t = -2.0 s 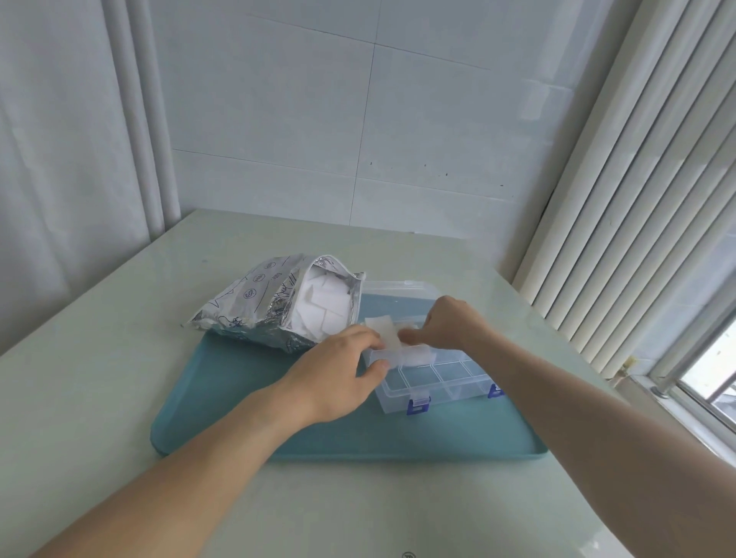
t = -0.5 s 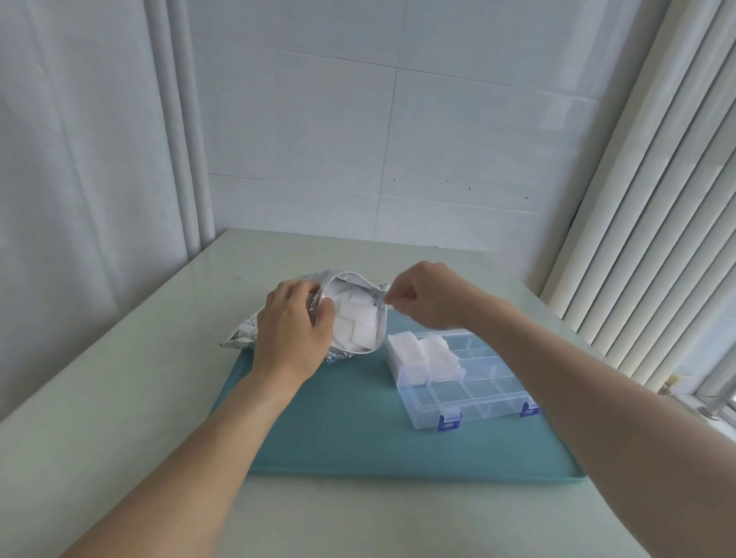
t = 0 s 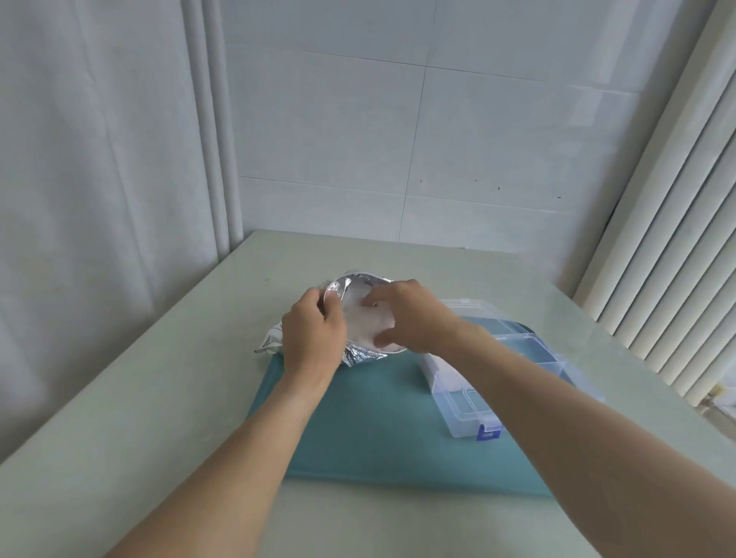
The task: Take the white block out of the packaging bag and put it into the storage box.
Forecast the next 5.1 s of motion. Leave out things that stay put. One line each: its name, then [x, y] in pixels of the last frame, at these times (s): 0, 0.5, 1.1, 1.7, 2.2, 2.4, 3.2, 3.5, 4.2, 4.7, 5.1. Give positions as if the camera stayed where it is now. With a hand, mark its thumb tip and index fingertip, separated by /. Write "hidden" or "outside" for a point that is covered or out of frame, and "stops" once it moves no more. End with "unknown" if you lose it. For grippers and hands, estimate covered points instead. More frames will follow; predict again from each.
silver foil packaging bag: [336, 320] [341, 319] [353, 318] stops
stack of white squares: hidden [383, 322] [438, 309] [440, 332] [436, 341] [444, 348] [446, 341] [450, 350] [460, 336] [451, 339] [450, 331]
left hand: [323, 294]/[326, 319] [338, 292]/[337, 310] [375, 308]/[362, 287] [433, 321]/[430, 352] [409, 326]/[413, 347] [416, 331]/[417, 355] [424, 328]/[433, 345] [431, 344]/[452, 355] [442, 354]/[447, 361] [430, 336]/[439, 346] [436, 339]/[433, 338]
right hand: [380, 337]/[363, 301] [379, 330]/[379, 316] [434, 310]/[432, 309] [440, 331]/[432, 334] [486, 339]/[479, 334] [481, 351]/[477, 356] [472, 334]/[486, 357] [451, 343]/[482, 365] [479, 331]/[475, 337] [465, 336]/[465, 340] [465, 324]/[463, 333]

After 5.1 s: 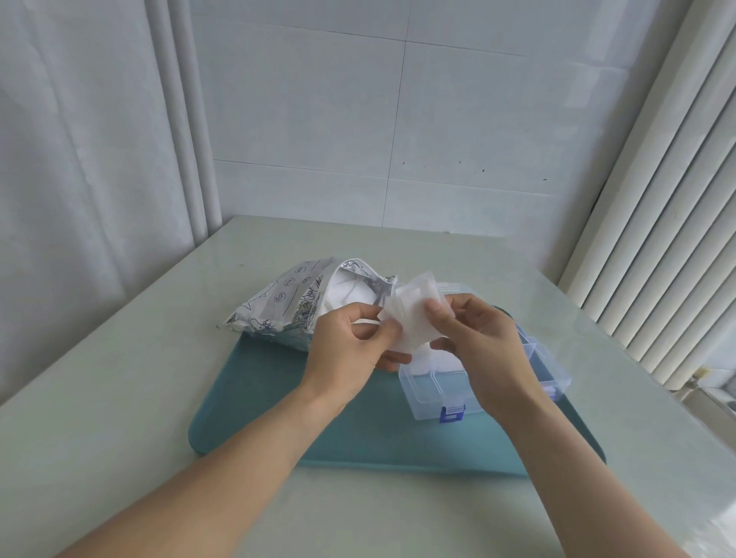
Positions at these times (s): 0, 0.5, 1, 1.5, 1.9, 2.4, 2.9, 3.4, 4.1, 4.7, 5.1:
stack of white squares: [413, 313] [405, 308] [384, 324] [391, 339] [395, 356] [386, 344] [394, 346] [391, 359] [457, 313] [443, 346] [442, 351]
left hand: [398, 321]/[395, 320] [384, 315]/[397, 307] [391, 317]/[417, 330] [426, 350]/[428, 342] [432, 357]/[447, 350] [426, 355]/[419, 344] [436, 353]/[451, 361] [438, 368]/[457, 350] [409, 349]/[416, 329] [419, 363]/[416, 342] [408, 342]/[412, 337]
right hand: [427, 305]/[426, 315] [420, 303]/[418, 315] [401, 326]/[400, 315] [382, 377]/[378, 298] [370, 391]/[372, 298] [379, 393]/[387, 300] [376, 386]/[380, 311] [399, 393]/[391, 341] [450, 311]/[450, 302] [435, 340]/[456, 344] [438, 349]/[424, 338]

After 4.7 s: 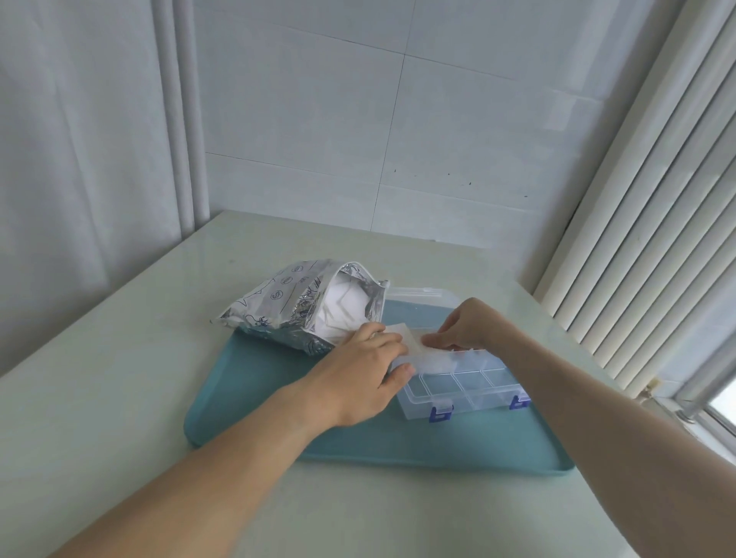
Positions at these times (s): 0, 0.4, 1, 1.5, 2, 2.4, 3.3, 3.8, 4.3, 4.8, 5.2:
stack of white squares: hidden hidden hidden hidden [356, 305] [349, 307] [400, 321] [421, 329] [424, 334] [414, 316] [411, 328]
left hand: [411, 363]/[407, 343] [402, 342]/[405, 338] [315, 281]/[303, 310] [308, 276]/[297, 310] [330, 311]/[353, 282] [328, 314]/[323, 300] [403, 314]/[415, 335] [382, 334]/[388, 326] [390, 328]/[397, 324] [390, 308]/[412, 317] [382, 312]/[395, 320]
right hand: [423, 343]/[443, 347] [427, 351]/[413, 340] [337, 323]/[342, 291] [345, 307]/[351, 292] [347, 302]/[349, 294] [362, 311]/[365, 311] [401, 339]/[397, 337] [448, 325]/[450, 309] [425, 329]/[422, 330] [410, 308]/[407, 326] [413, 323]/[422, 326]

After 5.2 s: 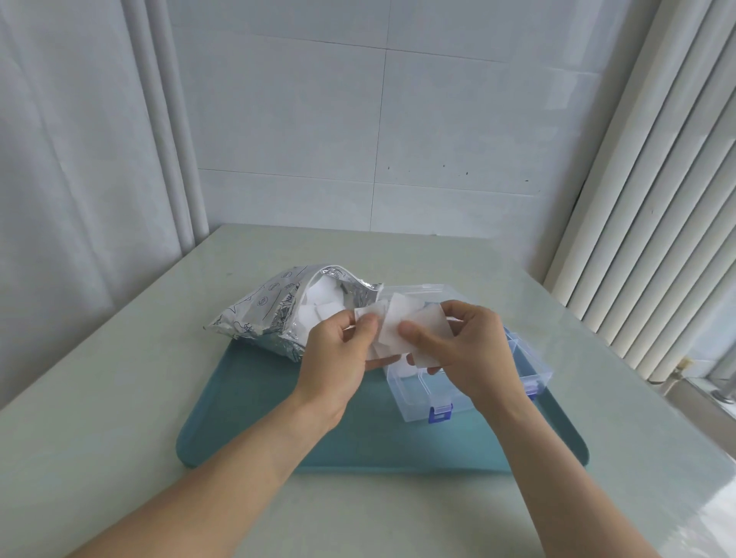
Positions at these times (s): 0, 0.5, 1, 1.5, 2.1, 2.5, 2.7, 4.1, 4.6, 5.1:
stack of white squares: [403, 329] [411, 340] [402, 342] [378, 351] [364, 367] [363, 377] [364, 370] [372, 377] [364, 378] [359, 383]
left hand: [372, 314]/[386, 322] [398, 324]/[408, 335] [377, 344]/[393, 342] [379, 328]/[402, 335] [392, 346]/[405, 359] [395, 348]/[414, 357] [400, 347]/[413, 348] [414, 361]/[423, 365] [418, 366]/[423, 358] [399, 376]/[395, 373]
right hand: [403, 323]/[414, 326] [399, 328]/[417, 326] [403, 322]/[406, 332] [387, 321]/[387, 339] [389, 338]/[382, 335] [359, 428]/[351, 312] [357, 417]/[353, 307] [355, 428]/[349, 340] [349, 415]/[345, 344] [361, 427]/[352, 326]

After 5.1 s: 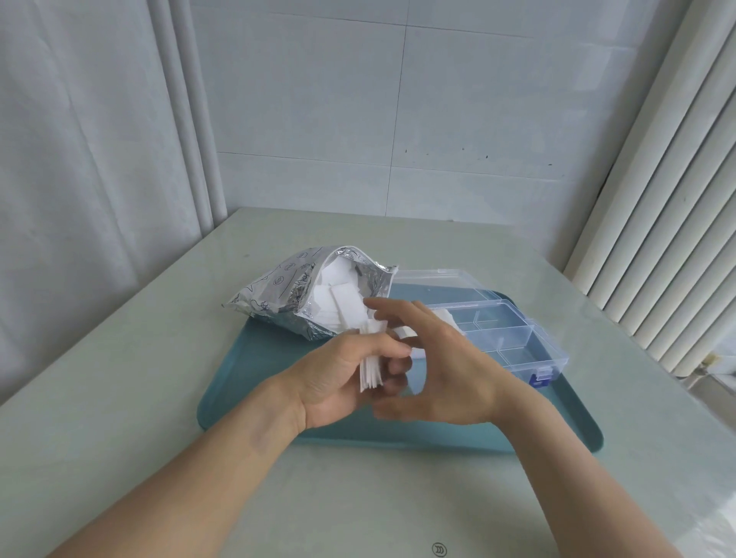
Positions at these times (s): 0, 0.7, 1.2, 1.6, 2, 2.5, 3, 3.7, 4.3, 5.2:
stack of white squares: [371, 357] [534, 226] [444, 318] [446, 300] [443, 324] [439, 331] [438, 336] hidden hidden hidden
stack of white squares: hidden hidden hidden hidden hidden hidden hidden [337, 302] [418, 294] [384, 327]
left hand: [411, 354]/[407, 350] [404, 342]/[401, 334] [412, 359]/[418, 327] [409, 362]/[419, 329] [388, 367]/[417, 328] [377, 366]/[413, 333] [323, 291]/[302, 271] [301, 276]/[304, 291] [392, 316]/[380, 336] [372, 320]/[383, 328]
right hand: [373, 402]/[366, 305] [535, 231]/[530, 231] [442, 305]/[449, 293] [447, 289]/[454, 286] [440, 308]/[453, 308] [431, 332]/[423, 319] [373, 302]/[358, 292] [349, 298]/[371, 302] [410, 298]/[405, 300] [417, 318]/[419, 308]

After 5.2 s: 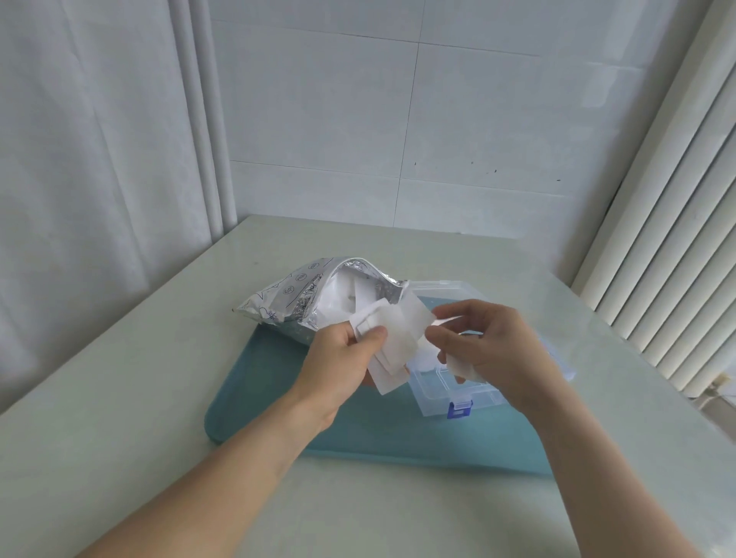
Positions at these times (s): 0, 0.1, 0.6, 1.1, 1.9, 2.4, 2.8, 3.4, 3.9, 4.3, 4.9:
stack of white squares: [393, 339] [393, 346] [390, 345] [381, 346] [394, 354] [394, 360] [389, 350] [392, 351] [400, 366] [393, 366] [401, 341]
left hand: [381, 331]/[392, 340] [385, 334]/[398, 341] [384, 337]/[398, 342] [388, 334]/[396, 340] [404, 349]/[419, 339] [385, 329]/[421, 345] [379, 323]/[406, 340] [386, 334]/[404, 344] [401, 335]/[413, 359] [385, 329]/[411, 355] [390, 332]/[396, 334]
right hand: [428, 331]/[430, 321] [417, 339]/[417, 323] [419, 312]/[415, 309] [446, 307]/[422, 303] [393, 338]/[396, 333] [403, 347]/[412, 332] [414, 341]/[422, 337] [419, 331]/[430, 329] [414, 363]/[410, 333] [410, 357]/[421, 348] [458, 327]/[460, 311]

